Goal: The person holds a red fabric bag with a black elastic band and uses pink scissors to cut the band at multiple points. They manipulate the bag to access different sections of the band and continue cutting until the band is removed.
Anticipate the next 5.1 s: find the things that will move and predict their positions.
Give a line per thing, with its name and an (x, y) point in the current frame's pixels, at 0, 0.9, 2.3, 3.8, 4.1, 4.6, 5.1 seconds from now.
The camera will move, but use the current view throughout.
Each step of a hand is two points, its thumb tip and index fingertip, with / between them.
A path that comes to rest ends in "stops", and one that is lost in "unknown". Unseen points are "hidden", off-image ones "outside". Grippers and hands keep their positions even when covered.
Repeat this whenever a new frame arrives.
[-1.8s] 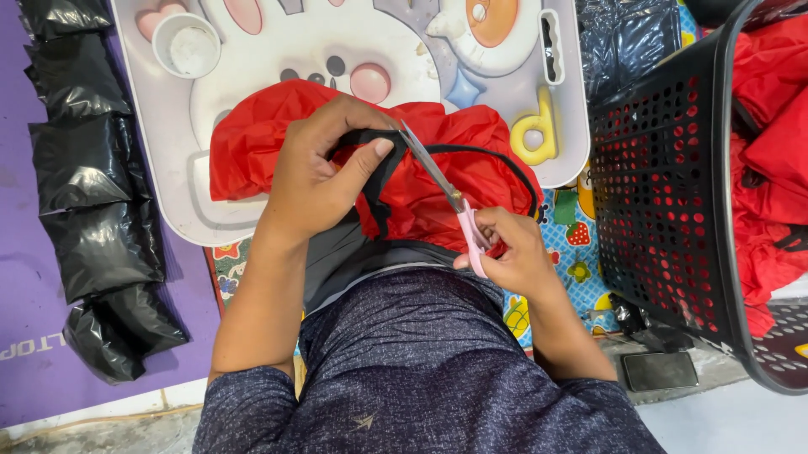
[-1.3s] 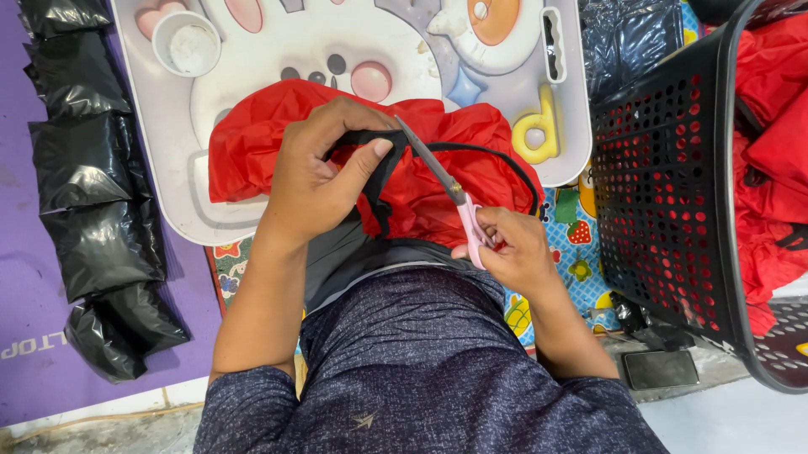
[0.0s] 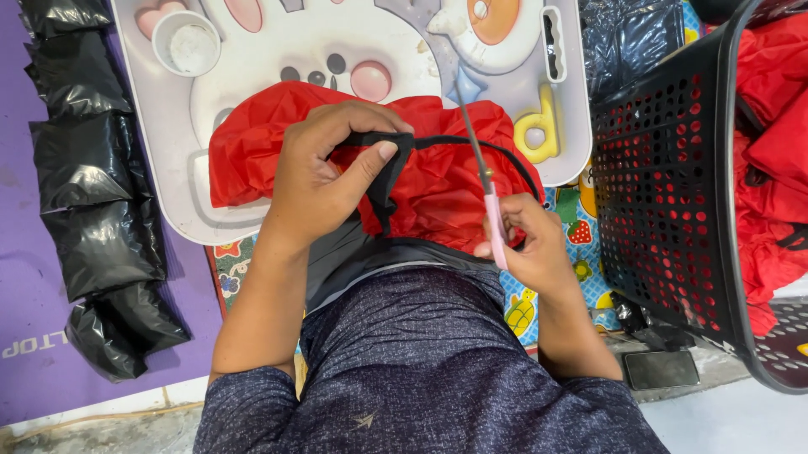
red fabric bag with black trim: (385, 160) (379, 169) (391, 150) (392, 111) (394, 113) (377, 118) (385, 120)
pink-handled scissors: (486, 179) (487, 162) (518, 226) hidden hidden hidden hidden
left hand: (397, 140)/(401, 134) (390, 148)/(363, 109) (310, 68)/(301, 64) (303, 120)/(294, 142) (348, 138)/(299, 137) (328, 124)/(335, 117) (339, 142)/(341, 140)
right hand: (467, 249)/(485, 223) (510, 205)/(524, 183) (512, 240)/(518, 248) (511, 132)/(525, 130) (468, 123)/(478, 137) (421, 154)/(437, 152) (438, 124)/(433, 127)

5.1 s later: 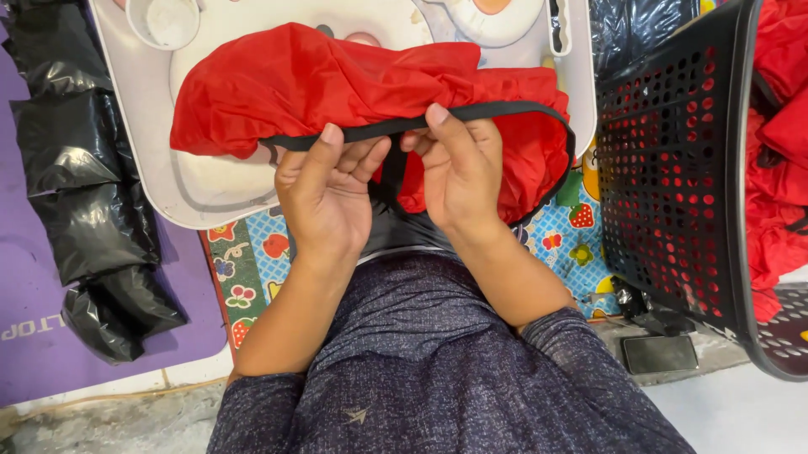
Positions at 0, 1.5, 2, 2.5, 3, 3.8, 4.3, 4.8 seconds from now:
red fabric bag with black trim: (379, 107) (349, 108) (349, 110) (300, 104) (385, 120) (410, 134) (406, 130) (405, 109)
left hand: (330, 131)/(333, 129) (213, 139)/(221, 135) (302, 147)/(291, 142) (40, 140)/(71, 74) (325, 149)/(312, 126) (380, 156)/(353, 145) (320, 121)/(321, 96) (347, 129)/(331, 100)
right hand: (436, 111)/(430, 115) (530, 67)/(497, 82) (437, 126)/(414, 137) (376, 177)/(390, 146) (375, 159)/(377, 147) (406, 116)/(405, 114) (426, 105)/(443, 73) (434, 113)/(418, 131)

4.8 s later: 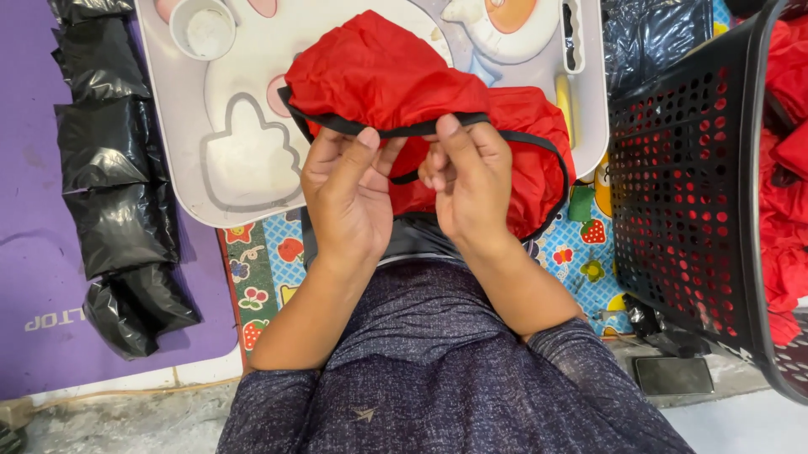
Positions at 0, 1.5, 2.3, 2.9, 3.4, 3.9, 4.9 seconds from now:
red fabric bag with black trim: (423, 113) (439, 120) (435, 117) (427, 113) (423, 114) (425, 117) (435, 116)
left hand: (367, 132)/(353, 104) (352, 135)/(364, 115) (373, 123)/(353, 103) (370, 122)/(332, 103) (379, 131)/(332, 101) (389, 138)/(330, 106) (380, 125)/(348, 131)
right hand: (450, 118)/(435, 136) (496, 90)/(450, 104) (472, 91)/(435, 136) (481, 177)/(462, 169) (405, 127)/(404, 122) (404, 116)/(401, 126) (424, 123)/(420, 125)

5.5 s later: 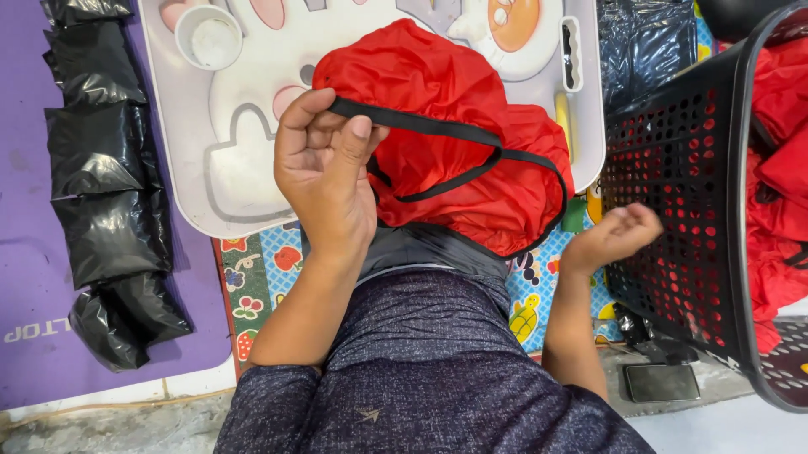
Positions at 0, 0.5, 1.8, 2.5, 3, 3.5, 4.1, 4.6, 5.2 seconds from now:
pink-handled scissors: hidden hidden (649, 239) (505, 181) (505, 177) (508, 171) (497, 165) stops
left hand: (360, 124)/(327, 93) (356, 127)/(319, 105) (378, 130)/(351, 109) (385, 146)/(365, 127) (388, 146)/(369, 125) (389, 142)/(370, 121) (374, 146)/(354, 118) stops
right hand: (622, 213)/(633, 204) (512, 228)/(548, 221) (587, 249)/(602, 250) (529, 202)/(545, 198) (535, 197)/(547, 194) (535, 195)/(550, 187) (528, 185)/(548, 176) (516, 184)/(540, 178) (519, 187)/(540, 177)

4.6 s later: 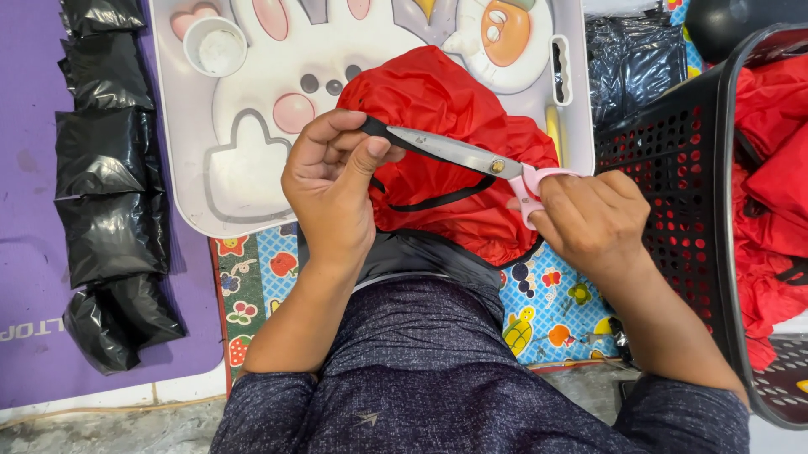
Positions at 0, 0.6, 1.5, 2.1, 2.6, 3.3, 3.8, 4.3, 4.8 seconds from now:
red fabric bag with black trim: (448, 149) (442, 150) (436, 151) (441, 154) (440, 144) (362, 103) (325, 112) (329, 118) (332, 113)
pink-handled scissors: (495, 165) (496, 168) (486, 170) (480, 168) (528, 131) (566, 94) (673, 161) (608, 200) (493, 187)
left hand: (380, 143)/(359, 117) (384, 143)/(363, 118) (380, 143)/(339, 116) (362, 133)/(330, 119) (421, 155)/(402, 125) (456, 160)/(463, 156) (367, 93)/(355, 75) (364, 96)/(364, 68) (355, 102)/(349, 70)
right hand: (520, 188)/(543, 183) (523, 191)/(544, 181) (531, 200)/(530, 185) (513, 190)/(521, 181) (470, 183)/(508, 184) (473, 163)/(502, 160) (597, 197)/(616, 185) (560, 231)/(584, 216) (490, 214)/(513, 212)

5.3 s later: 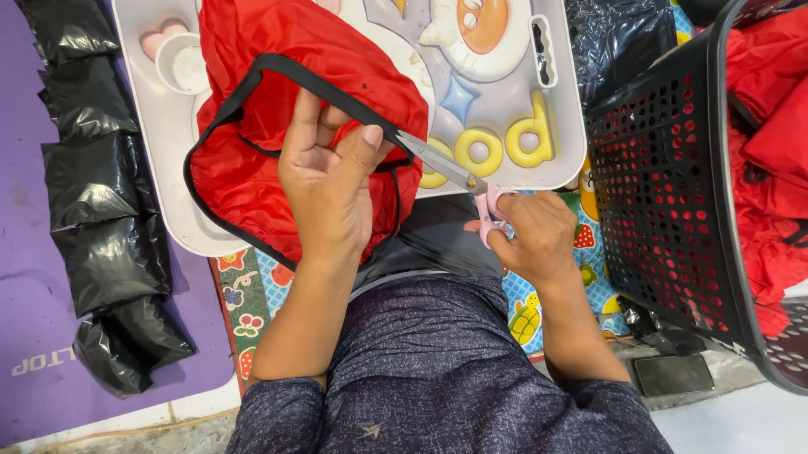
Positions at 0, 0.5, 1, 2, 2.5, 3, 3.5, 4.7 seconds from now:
red fabric bag with black trim: (303, 129) (301, 129) (301, 130) (299, 130) (311, 133) (269, 96) (257, 103) (265, 113)
pink-handled scissors: (471, 183) (472, 177) (472, 177) (465, 173) (603, 189) (524, 226) (525, 226) hidden
left hand: (373, 137)/(325, 72) (370, 138)/(315, 78) (366, 137)/(310, 81) (365, 138)/(309, 84) (191, 4)/outside outside (369, 113)/(325, 68) (375, 141)/(358, 100)
right hand: (476, 218)/(496, 206) (479, 210)/(501, 204) (480, 212)/(502, 206) (474, 206)/(496, 201) (570, 221)/(578, 217) (512, 254)/(523, 255) (519, 251)/(527, 255) (518, 97)/(502, 108)

